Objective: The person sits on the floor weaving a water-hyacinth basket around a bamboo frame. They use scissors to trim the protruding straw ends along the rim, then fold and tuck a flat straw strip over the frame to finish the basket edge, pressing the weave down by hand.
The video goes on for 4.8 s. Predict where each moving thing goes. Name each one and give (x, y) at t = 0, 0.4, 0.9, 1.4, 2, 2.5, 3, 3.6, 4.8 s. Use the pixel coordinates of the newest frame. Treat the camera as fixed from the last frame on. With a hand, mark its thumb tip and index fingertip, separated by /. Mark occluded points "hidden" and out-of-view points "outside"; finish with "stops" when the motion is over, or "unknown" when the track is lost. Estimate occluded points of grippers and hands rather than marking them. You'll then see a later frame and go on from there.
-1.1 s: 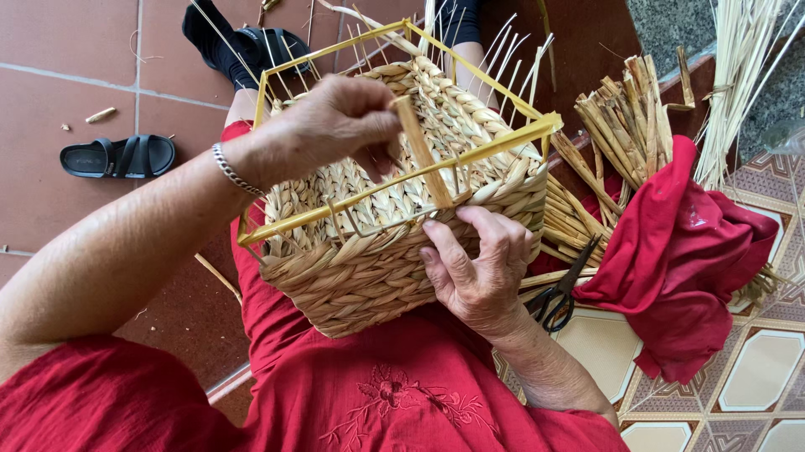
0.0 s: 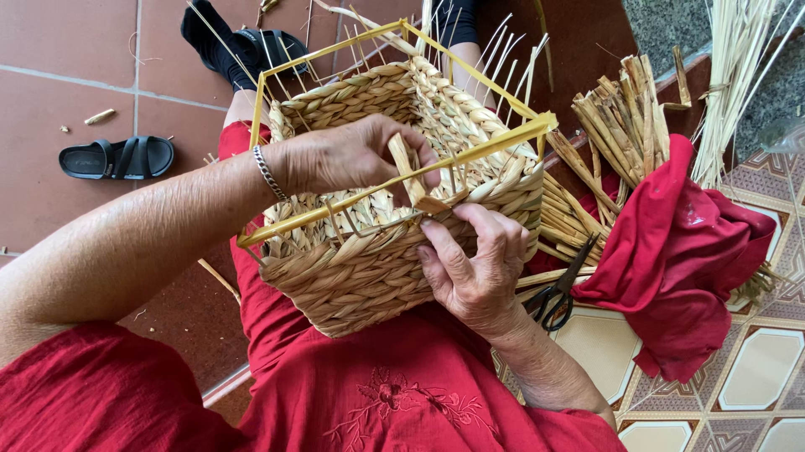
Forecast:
woven water-hyacinth basket with bamboo frame: (398, 195) (398, 195) (398, 195) (396, 193) (395, 176) (396, 175) (395, 183) (396, 185) (397, 191)
flat straw strip: (410, 173) (413, 179) (419, 184) (433, 233) (417, 273) (419, 286) (432, 270) (363, 263) (349, 143)
left hand: (416, 195)/(435, 187) (418, 209)/(429, 200) (425, 213)/(427, 199) (387, 163)/(408, 136) (406, 300)/(431, 271) (402, 320)/(429, 296) (414, 328)/(444, 296) (358, 262)/(351, 280) (320, 117)/(320, 124)
right hand: (421, 244)/(428, 221) (423, 244)/(430, 221) (430, 218)/(453, 215) (445, 260)/(457, 264) (446, 280)/(445, 280) (439, 200)/(434, 179) (432, 197)/(440, 188) (429, 195)/(432, 181) (438, 212)/(413, 187)

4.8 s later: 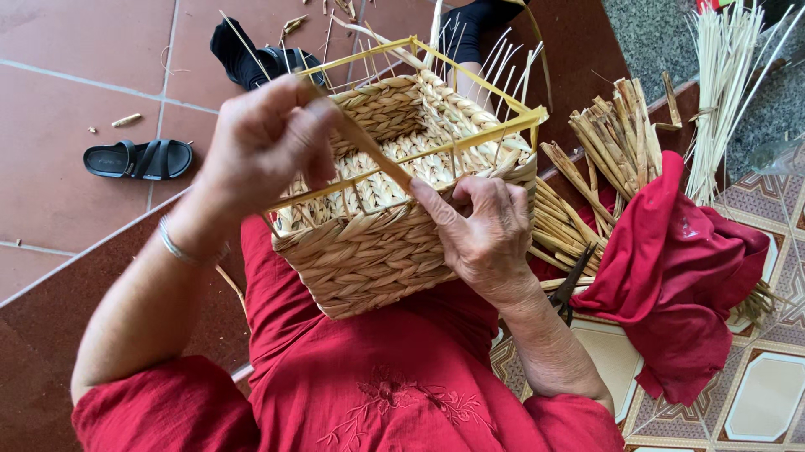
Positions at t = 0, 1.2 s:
flat straw strip: (358, 138) (391, 156)
left hand: (332, 112)/(332, 120) (373, 129)/(396, 82)
right hand: (439, 212)/(416, 183) (441, 235)/(428, 207)

